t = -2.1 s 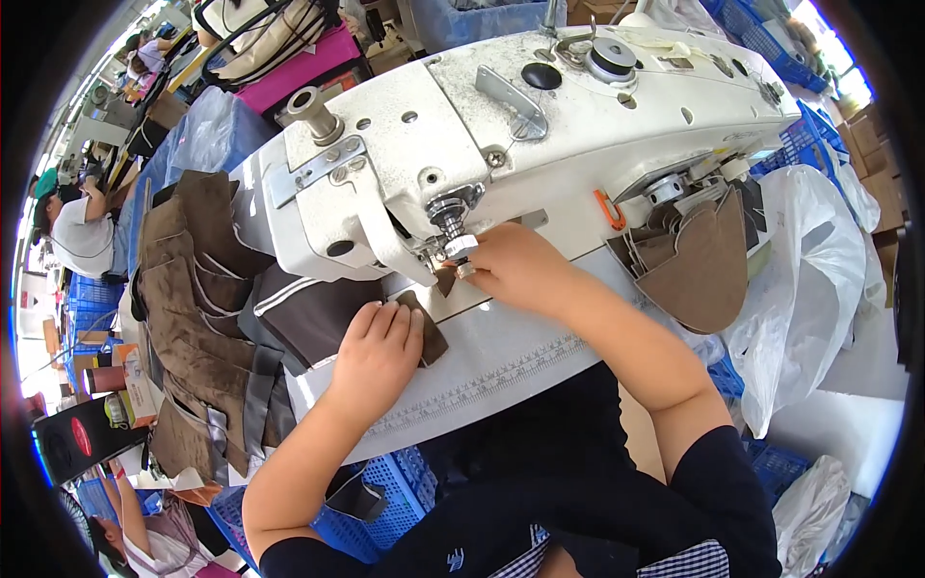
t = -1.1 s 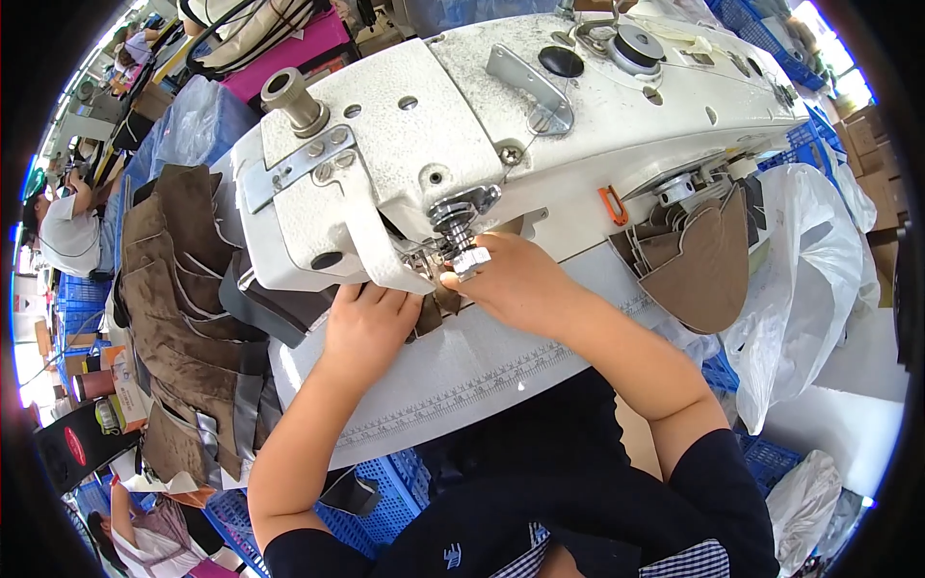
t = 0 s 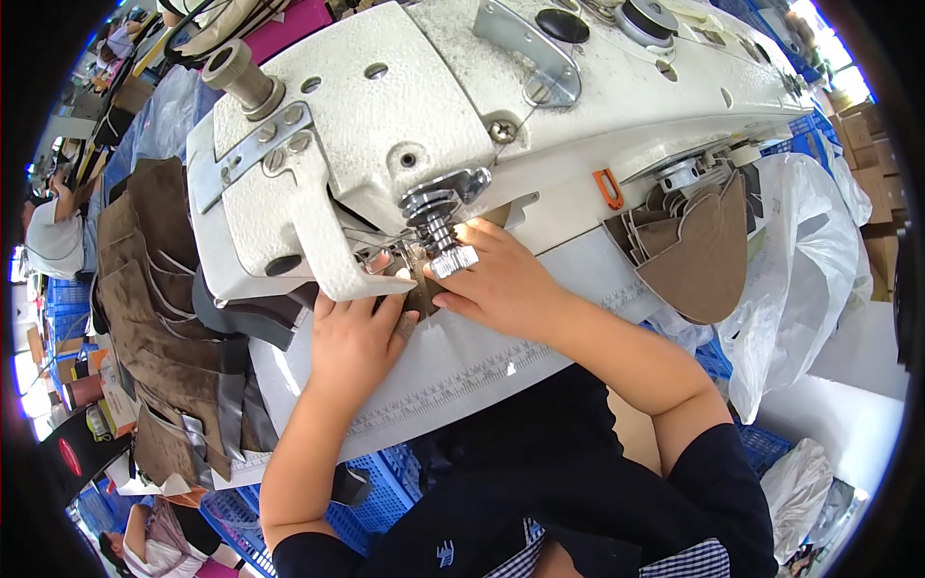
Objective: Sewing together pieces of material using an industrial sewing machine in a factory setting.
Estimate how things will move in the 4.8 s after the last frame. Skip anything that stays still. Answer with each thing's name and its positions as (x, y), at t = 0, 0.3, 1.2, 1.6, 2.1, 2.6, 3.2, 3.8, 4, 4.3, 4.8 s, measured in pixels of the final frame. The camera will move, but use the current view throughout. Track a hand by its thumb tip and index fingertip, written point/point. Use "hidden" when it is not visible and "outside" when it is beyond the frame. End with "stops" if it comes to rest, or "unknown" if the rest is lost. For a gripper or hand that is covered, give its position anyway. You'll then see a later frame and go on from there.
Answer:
dark fabric panel with white edging: (260, 314) (261, 315) (252, 312) (254, 301) (253, 303) (247, 295) (238, 286) (231, 286) (235, 273) (222, 275) (234, 266)
brown suede piece: (426, 292) (426, 287) (416, 283) (413, 277) (416, 276) hidden hidden hidden hidden hidden hidden
left hand: (408, 318)/(399, 281) (408, 309)/(396, 274) (399, 291)/(384, 263) (399, 291)/(385, 264) (404, 297)/(399, 278) (386, 291)/(392, 271) (371, 273)/(379, 253) (363, 273)/(370, 251) (369, 269)/(374, 246) (355, 273)/(358, 255) (368, 266)/(368, 251)
right hand: (445, 302)/(442, 276) (443, 295)/(440, 266) (433, 279)/(431, 257) (432, 277)/(433, 259) (446, 278)/(440, 270) (446, 257)/(431, 247) (447, 245)/(438, 243) (480, 316)/(496, 311) (864, 154)/(848, 122) (793, 78)/(771, 83) (817, 83)/(800, 78)

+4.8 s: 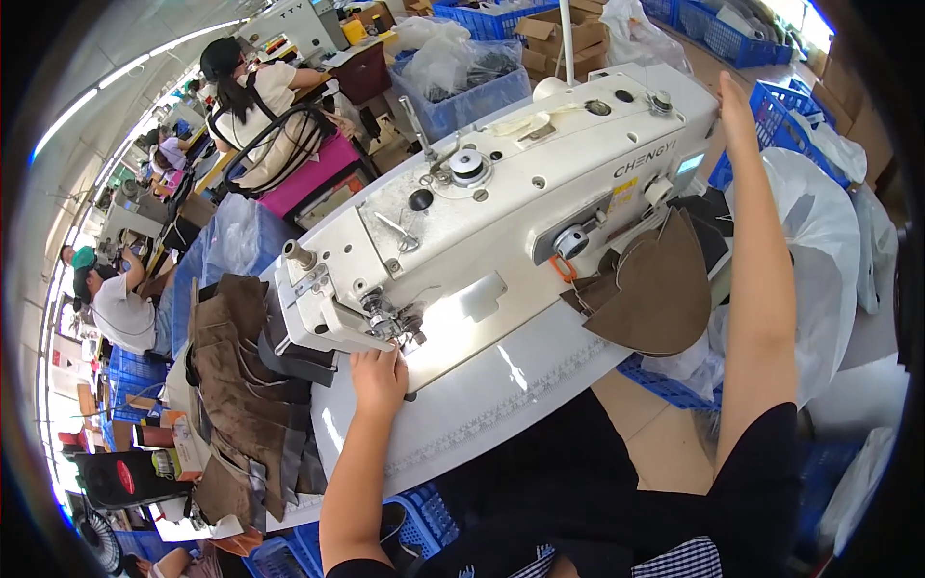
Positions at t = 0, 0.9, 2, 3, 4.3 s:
thin sewing thread: hidden (350, 310) (306, 303) (390, 339) hidden
left hand: (396, 357)/(395, 347) (353, 326)/(338, 313) (311, 305)/(297, 301) (438, 484)/(427, 483) (398, 316)/(392, 311)
right hand: (723, 68)/(718, 74) (787, 132)/(765, 119) (846, 196)/(823, 158) (383, 349)/(381, 374) (459, 315)/(460, 333)

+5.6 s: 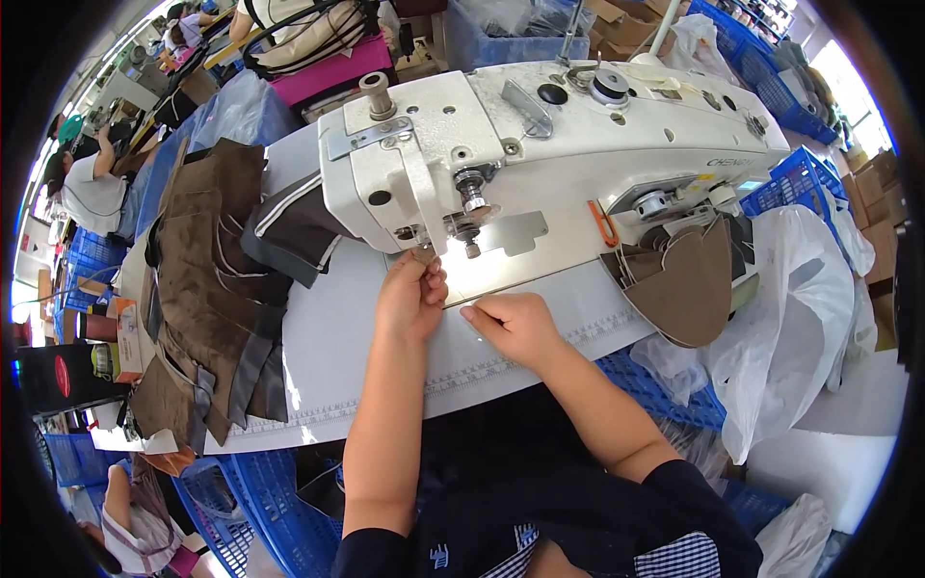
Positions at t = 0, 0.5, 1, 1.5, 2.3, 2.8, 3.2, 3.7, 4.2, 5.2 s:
orange thread snips: (603, 224) (580, 273) (550, 333) (510, 400) (543, 238) (584, 228) stops
thin sewing thread: (445, 282) (430, 289) (416, 367) (453, 417) (453, 399) (440, 358) (447, 241) (437, 240) (437, 245) (432, 237)
left hand: (428, 250)/(432, 247) (407, 300)/(417, 305) (410, 369)/(418, 376) (438, 427)/(440, 427) (441, 408)/(440, 405) (426, 379)/(427, 379) (460, 379)/(432, 386) (422, 274)/(425, 279) (539, 457)/(550, 426) (419, 245)/(419, 248)
right hand: (466, 312)/(492, 323) (572, 225)/(577, 221) (550, 239)/(554, 234) (524, 420)/(522, 400) (555, 264)/(550, 240) (457, 361)/(443, 348) (445, 243)/(472, 247) (443, 250)/(451, 244) (437, 253)/(448, 243) (441, 244)/(453, 244)

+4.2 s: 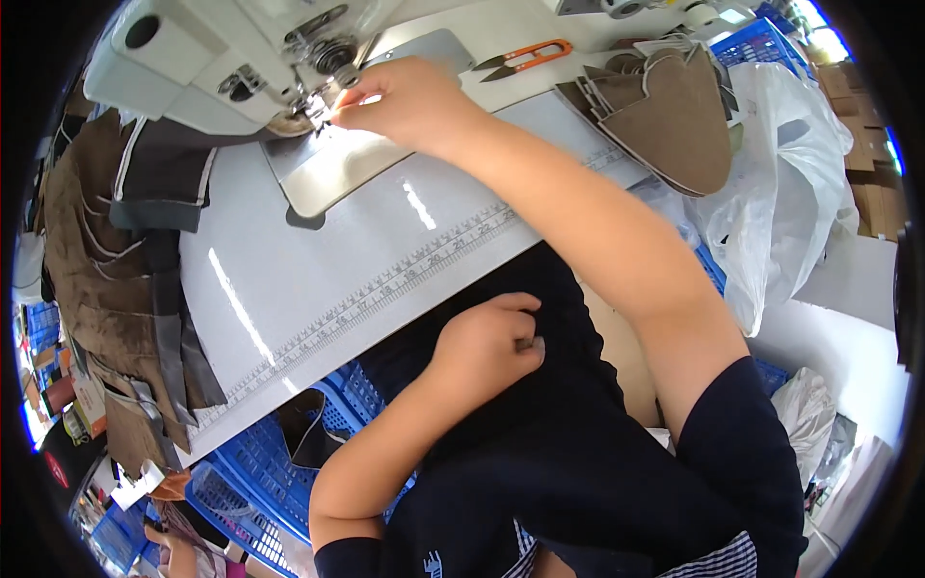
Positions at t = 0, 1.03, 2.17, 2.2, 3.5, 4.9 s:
left hand: (530, 360)/(535, 318) (303, 123)/(309, 130) (310, 117)/(313, 119) (309, 119)/(312, 122) (311, 146)/(307, 138) (310, 147)/(307, 143)

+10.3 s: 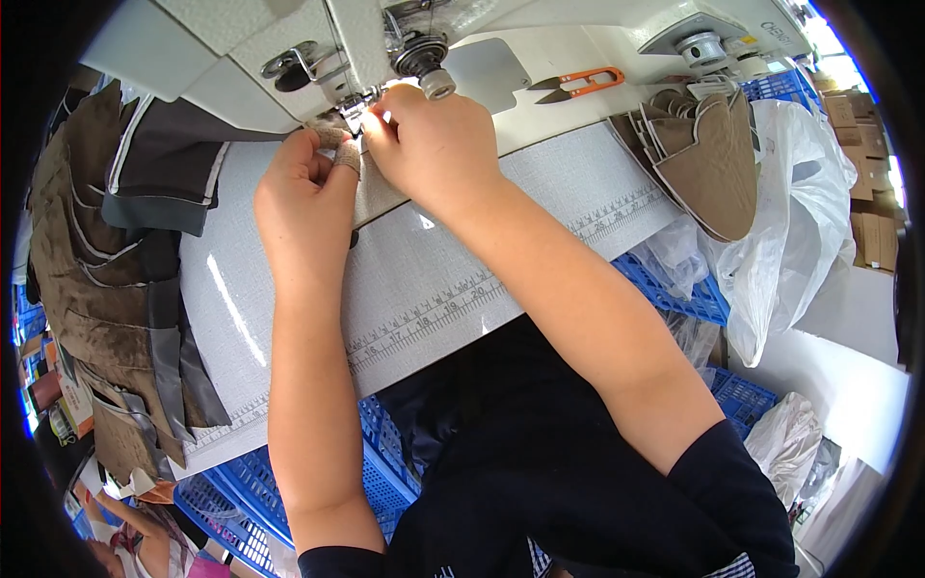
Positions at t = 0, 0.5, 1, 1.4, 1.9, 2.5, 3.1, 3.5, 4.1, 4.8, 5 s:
right hand: (366, 118)/(387, 116) (369, 117)/(397, 118) (369, 124)/(392, 122) (368, 119)/(391, 121) (369, 121)/(390, 121) (368, 119)/(393, 119) (369, 121)/(394, 122) (367, 117)/(398, 118) (368, 118)/(397, 121) (371, 110)/(393, 119) (375, 116)/(402, 144)

